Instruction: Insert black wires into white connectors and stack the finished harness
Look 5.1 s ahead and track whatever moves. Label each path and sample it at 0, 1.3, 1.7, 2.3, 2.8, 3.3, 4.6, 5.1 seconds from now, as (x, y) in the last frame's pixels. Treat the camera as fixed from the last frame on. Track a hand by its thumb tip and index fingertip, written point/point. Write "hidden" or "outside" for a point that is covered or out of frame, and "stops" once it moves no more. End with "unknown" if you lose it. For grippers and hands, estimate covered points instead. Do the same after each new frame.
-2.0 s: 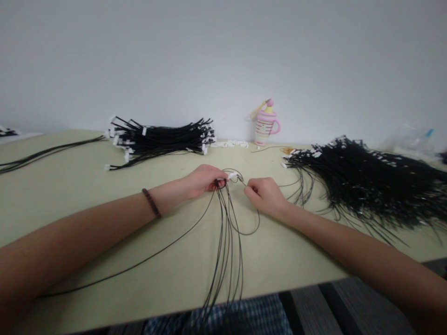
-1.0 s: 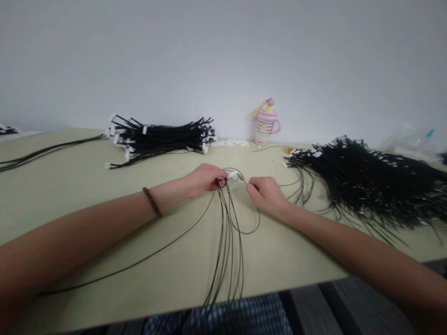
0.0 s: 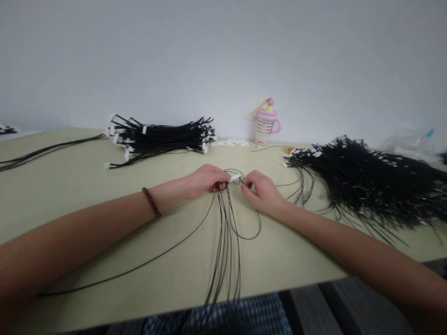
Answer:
black wire harness with white connectors: (228, 193) (226, 182) (230, 203) (227, 197) (228, 197) (231, 196) (231, 190) (227, 189)
left hand: (232, 180)/(229, 185) (229, 167)/(229, 170) (236, 195)/(240, 198) (234, 186)/(232, 192) (236, 186)/(232, 192) (238, 186)/(236, 190) (236, 176)/(234, 179) (229, 176)/(228, 180)
right hand: (244, 186)/(245, 190) (244, 188)/(242, 191) (251, 182)/(248, 183) (247, 183)/(245, 186) (241, 184)/(240, 186) (242, 182)/(240, 185) (298, 135)/(289, 137) (266, 158)/(264, 159)

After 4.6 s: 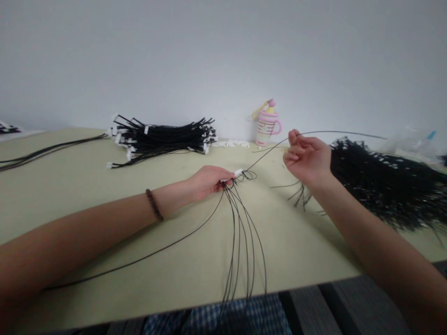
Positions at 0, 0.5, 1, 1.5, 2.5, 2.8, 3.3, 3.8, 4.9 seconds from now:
right hand: (299, 136)/(291, 138) (267, 159)/(266, 160) (252, 190)/(259, 198) (251, 190)/(257, 199) (246, 187)/(246, 190) (247, 186)/(246, 190) (248, 186)/(245, 191) (248, 183)/(246, 190) (247, 181)/(245, 187)

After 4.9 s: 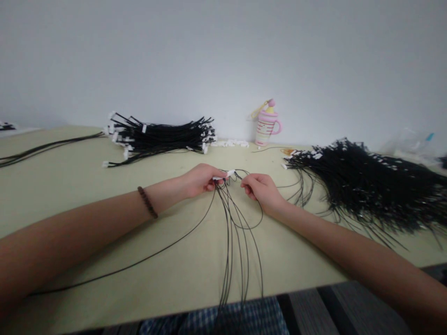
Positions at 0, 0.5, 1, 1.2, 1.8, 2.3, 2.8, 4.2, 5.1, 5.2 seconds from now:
right hand: (245, 182)/(242, 187) (245, 182)/(242, 188) (243, 179)/(239, 185) (240, 181)/(237, 186) (238, 183)/(239, 188) (238, 185)/(240, 189) stops

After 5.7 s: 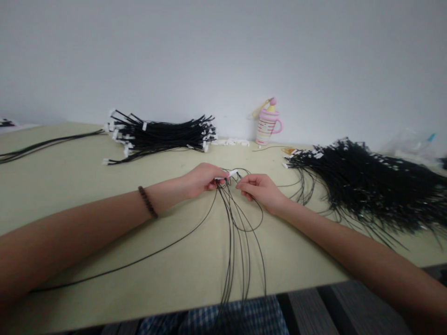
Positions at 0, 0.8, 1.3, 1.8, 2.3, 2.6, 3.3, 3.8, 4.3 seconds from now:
right hand: (237, 186)/(238, 190) (240, 184)/(240, 189) (239, 185)/(239, 189) (237, 186)/(238, 188) (238, 187)/(238, 190) (241, 186)/(240, 191) (245, 184)/(243, 191) stops

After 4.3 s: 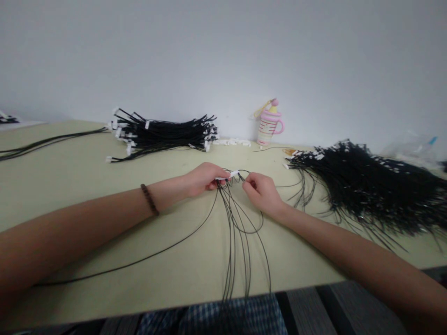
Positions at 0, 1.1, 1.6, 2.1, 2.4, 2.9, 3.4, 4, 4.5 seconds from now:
black wire harness with white connectors: (230, 190) (231, 191) (230, 187) (227, 175) (232, 187) (229, 193) (230, 189) stops
left hand: (231, 177)/(230, 182) (232, 179)/(232, 182) (232, 174)/(229, 178) (230, 159)/(229, 160) (238, 180)/(235, 184) (233, 181)/(232, 184) (234, 177)/(231, 181) (232, 177)/(230, 181) (231, 174)/(228, 179)
right hand: (246, 183)/(246, 189) (243, 184)/(243, 188) (246, 184)/(245, 188) (246, 184)/(242, 185) (259, 171)/(253, 165) (230, 195)/(237, 202) (271, 162)/(266, 155) (291, 141)/(287, 145) (251, 184)/(250, 188)

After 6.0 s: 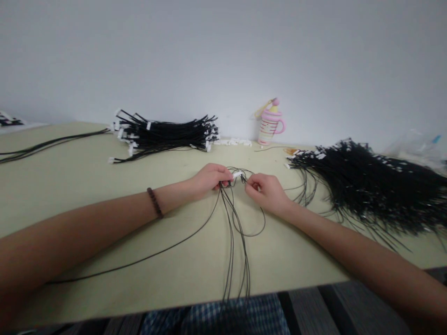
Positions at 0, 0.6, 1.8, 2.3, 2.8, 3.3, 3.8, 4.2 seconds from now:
black wire harness with white connectors: (230, 191) (230, 192) (231, 195) (231, 194) (231, 195) (230, 189) (228, 177) (235, 208)
left hand: (235, 178)/(233, 181) (235, 180)/(234, 184) (236, 184)/(233, 188) (236, 184)/(234, 187) (237, 184)/(236, 188) (234, 177)/(233, 180) (235, 162)/(233, 165) (242, 203)/(241, 206)
right hand: (249, 186)/(249, 192) (249, 185)/(248, 191) (245, 187)/(247, 194) (245, 188)/(247, 194) (245, 189)/(246, 194) (247, 181)/(245, 182) (249, 186)/(245, 183) (260, 171)/(253, 168)

